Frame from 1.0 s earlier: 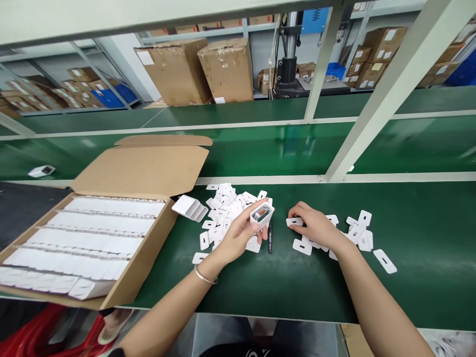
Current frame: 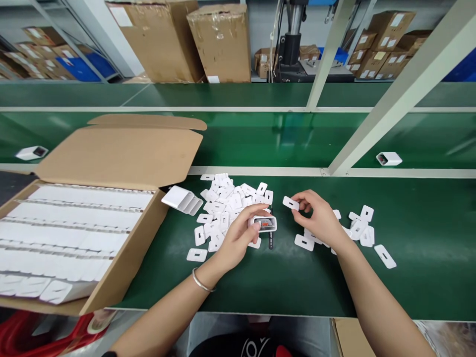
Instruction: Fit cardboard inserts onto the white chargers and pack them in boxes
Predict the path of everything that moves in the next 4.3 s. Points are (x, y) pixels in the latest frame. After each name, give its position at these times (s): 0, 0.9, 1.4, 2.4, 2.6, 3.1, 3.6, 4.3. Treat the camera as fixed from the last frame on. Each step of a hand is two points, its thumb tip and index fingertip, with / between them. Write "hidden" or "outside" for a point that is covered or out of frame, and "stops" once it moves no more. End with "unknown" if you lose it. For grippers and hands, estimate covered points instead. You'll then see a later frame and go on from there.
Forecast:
white slotted insert: (291, 203) (264, 238) (260, 235) (267, 230) stops
left hand: (259, 221)/(268, 207) (260, 237)/(275, 224) (244, 216)/(270, 220) (266, 229)/(275, 219) (267, 228)/(275, 220) (267, 226)/(278, 221) (266, 228)/(277, 221) (257, 228)/(276, 219)
right hand: (294, 210)/(291, 204) (267, 230)/(265, 220) (262, 232)/(266, 221) (267, 224)/(265, 219) (268, 224)/(266, 221) (269, 222)/(269, 226) (267, 225)/(267, 222) (270, 223)/(266, 219)

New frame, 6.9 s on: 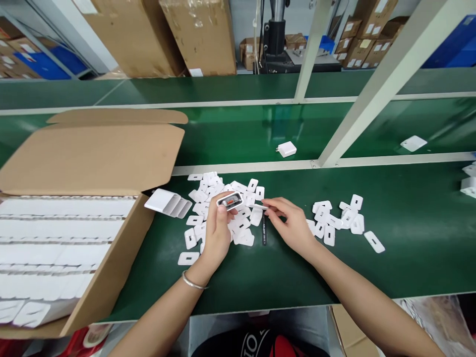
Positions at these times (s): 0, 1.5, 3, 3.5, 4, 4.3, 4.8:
white charger: (230, 201) (251, 218) (256, 225) stops
white slotted insert: hidden (257, 221) (256, 234) stops
left hand: (222, 203)/(234, 196) (245, 215)/(259, 212) (250, 238)/(264, 217) (246, 232)/(264, 218) (247, 227)/(263, 220) (247, 229)/(266, 213) (250, 227)/(266, 218)
right hand: (267, 210)/(259, 205) (260, 226)/(251, 217) (256, 234)/(256, 213) (262, 227)/(255, 215) (252, 233)/(255, 216) (257, 229)/(258, 211) (259, 225)/(258, 213)

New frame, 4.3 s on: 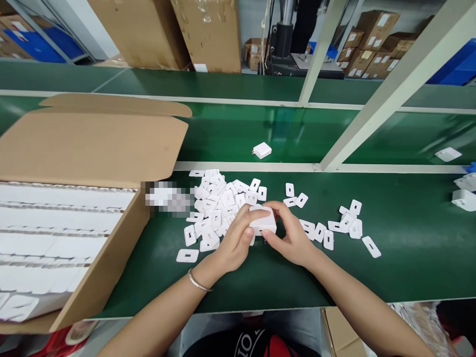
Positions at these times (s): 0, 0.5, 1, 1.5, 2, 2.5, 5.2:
white charger: (262, 220) (260, 222) (260, 220) (259, 215) (25, 292) (35, 299) (83, 301)
left hand: (253, 229)/(271, 214) (255, 227)/(271, 219) (245, 222)/(257, 194) (270, 225)/(264, 199) (44, 287)/(10, 276) (49, 296)/(45, 282) unknown
right hand: (261, 230)/(263, 211) (263, 225)/(262, 214) (258, 232)/(261, 210) (265, 224)/(254, 216) (280, 208)/(285, 182) (282, 201)/(285, 184) (180, 205)/(192, 174)

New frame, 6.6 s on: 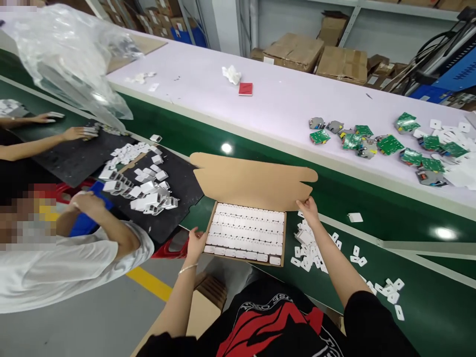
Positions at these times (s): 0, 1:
left hand: (205, 232)/(198, 224) (210, 210)/(208, 203)
right hand: (295, 198)/(299, 196) (282, 224)/(285, 211)

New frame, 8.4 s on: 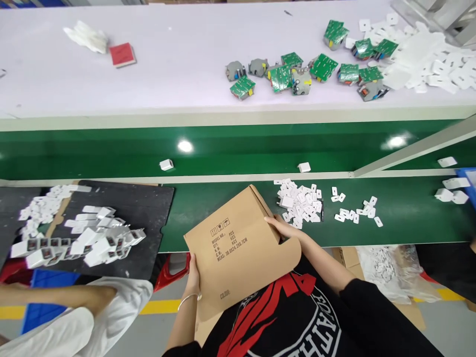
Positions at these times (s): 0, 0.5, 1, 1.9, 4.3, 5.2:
brown cardboard box with lid: (237, 248) (236, 246) (237, 242) (239, 249) (224, 229) (213, 209)
left hand: (196, 255)/(212, 254) (195, 255)/(209, 253) (192, 250)/(203, 247) (204, 266)/(202, 256) (165, 237)/(178, 256) (135, 224)/(163, 210)

